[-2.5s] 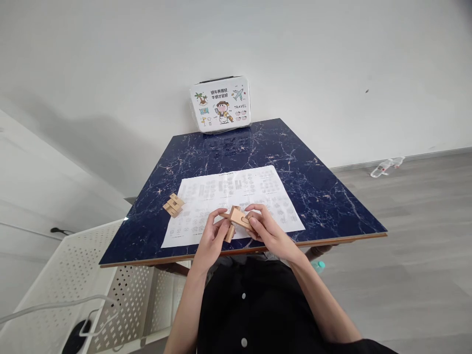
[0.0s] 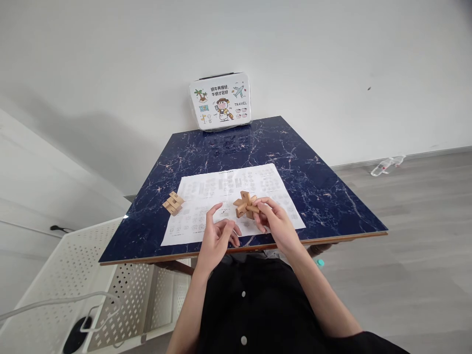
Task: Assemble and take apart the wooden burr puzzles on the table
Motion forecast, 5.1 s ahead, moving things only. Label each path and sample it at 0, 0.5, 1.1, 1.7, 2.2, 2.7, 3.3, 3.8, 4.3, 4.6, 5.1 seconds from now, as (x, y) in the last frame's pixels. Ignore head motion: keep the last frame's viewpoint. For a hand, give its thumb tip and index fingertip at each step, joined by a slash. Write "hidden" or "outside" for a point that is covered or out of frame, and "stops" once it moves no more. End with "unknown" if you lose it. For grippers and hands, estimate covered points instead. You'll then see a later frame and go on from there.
brown wooden cross burr puzzle: (246, 206) (269, 174) (275, 171) stops
light wooden block burr puzzle: (173, 204) (173, 204) (173, 204) (173, 204) (174, 201) (178, 200) (248, 220) (247, 220) (245, 218) (243, 223) (243, 229)
left hand: (234, 219)/(225, 205) (236, 221)/(231, 208) (239, 223)/(237, 213) (198, 211)/(186, 203) (186, 203)/(163, 188) (189, 201)/(177, 197) (257, 232)/(246, 208) (245, 235)/(236, 216) (241, 229)/(230, 205) (241, 236)/(227, 202) (242, 247)/(230, 204)
right hand: (257, 201)/(255, 207) (273, 170)/(273, 178) (268, 197)/(264, 198) (262, 212)/(258, 216) (262, 212)/(258, 216) (262, 212)/(258, 216) (262, 211)/(257, 215) (251, 233)/(244, 205) (254, 225)/(251, 201) (247, 242)/(232, 205) (251, 245)/(224, 217)

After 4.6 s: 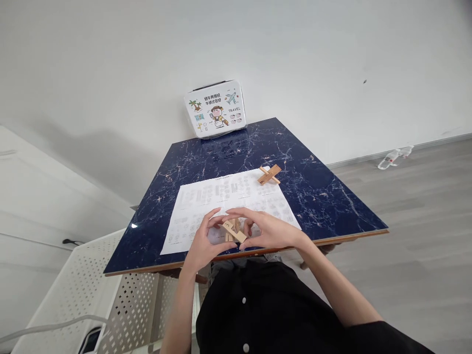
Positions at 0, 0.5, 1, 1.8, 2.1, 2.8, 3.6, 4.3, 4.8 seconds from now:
light wooden block burr puzzle: (234, 231) (233, 237) (232, 240) (226, 239) (226, 239) (219, 225) (215, 219) stops
light notched wooden block: hidden hidden hidden hidden hidden (237, 221) (241, 230) (260, 213) (241, 226)
left hand: (237, 243)/(222, 209) (238, 254)/(225, 211) (235, 262)/(226, 214) (228, 260)/(219, 212) (228, 262)/(220, 214) (227, 243)/(208, 211) (223, 232)/(203, 208) stops
right hand: (240, 249)/(225, 213) (243, 252)/(217, 226) (242, 257)/(217, 235) (237, 252)/(214, 228) (237, 253)/(213, 232) (231, 227)/(230, 223) (238, 245)/(229, 219) (265, 196)/(251, 215) (242, 220)/(235, 222)

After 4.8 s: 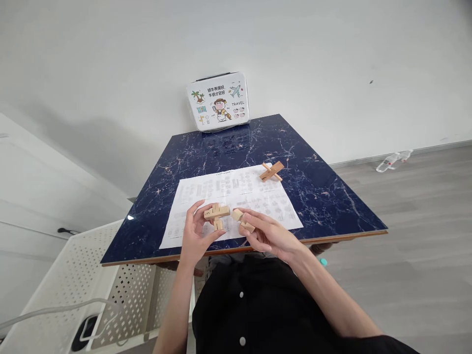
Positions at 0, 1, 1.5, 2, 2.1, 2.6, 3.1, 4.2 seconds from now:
light wooden block burr puzzle: (217, 214) (218, 216) (229, 222) (228, 223) stops
light notched wooden block: (243, 220) (231, 225) hidden hidden hidden hidden hidden hidden
left hand: (224, 229)/(206, 202) (227, 231)/(207, 203) (236, 238)/(221, 207) (236, 236)/(223, 212) stops
right hand: (244, 215)/(236, 217) (234, 225)/(242, 244) (233, 220)/(244, 244) unknown

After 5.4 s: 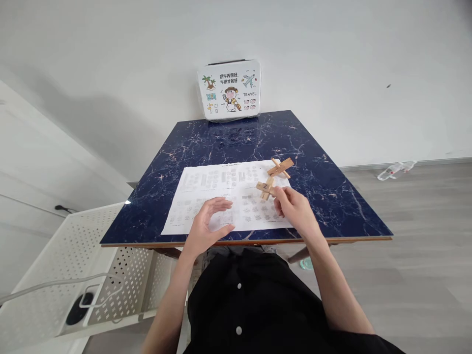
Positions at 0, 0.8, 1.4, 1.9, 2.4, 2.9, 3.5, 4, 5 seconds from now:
light wooden block burr puzzle: (267, 188) (280, 183) stops
left hand: (234, 225)/(226, 199) (230, 214)/(230, 208) (228, 214)/(229, 209) (228, 214)/(229, 209) (227, 214)/(229, 209) (217, 207)/(218, 198) stops
right hand: (274, 186)/(276, 203) (265, 210)/(265, 214) (264, 212)/(264, 216) (264, 213)/(264, 216) (263, 213)/(265, 216) (264, 213)/(264, 216) (263, 210)/(265, 213) (263, 211)/(264, 214) (284, 163)/(284, 165)

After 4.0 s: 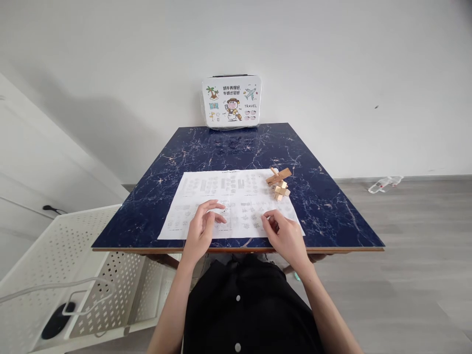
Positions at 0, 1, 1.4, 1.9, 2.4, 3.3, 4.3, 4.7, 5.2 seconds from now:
brown wooden cross burr puzzle: (279, 177) (275, 176) (251, 196) (229, 226) (230, 228) (230, 225) (230, 223) stops
left hand: (216, 211)/(219, 203) (219, 213)/(219, 203) (230, 223)/(223, 201) (239, 243)/(229, 203) (241, 243)/(232, 206) (236, 240)/(232, 208) (236, 238)/(231, 206) (234, 230)/(229, 206) (243, 240)/(235, 206)
right hand: (263, 219)/(264, 222) (283, 172)/(283, 175) (264, 193)/(259, 194) (241, 227)/(240, 228) (246, 224)/(243, 226) (247, 221)/(245, 221) (240, 228)/(240, 230) (242, 225)/(241, 232) (244, 219)/(240, 220)

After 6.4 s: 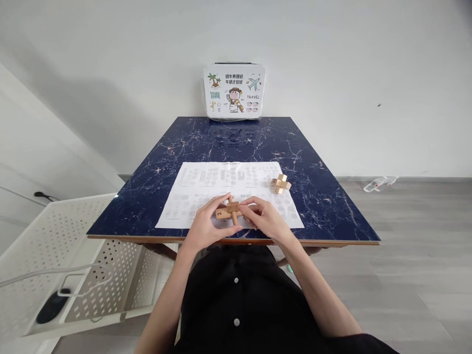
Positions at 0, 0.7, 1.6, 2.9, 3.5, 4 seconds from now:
brown wooden cross burr puzzle: (232, 210) (230, 211) (233, 215) (231, 217) (232, 215) (236, 219)
flat brown slotted wooden piece: hidden hidden (232, 222) (210, 194) (194, 196) (195, 194)
left hand: (241, 227)/(233, 195) (241, 228)/(232, 194) (239, 233)/(235, 200) (218, 213)/(203, 174) (203, 204)/(191, 180) (239, 244)/(246, 198)
right hand: (239, 206)/(240, 210) (239, 208)/(239, 210) (246, 219)/(244, 220) (240, 221)/(242, 223) (241, 219)/(242, 220) (243, 218)/(242, 221)

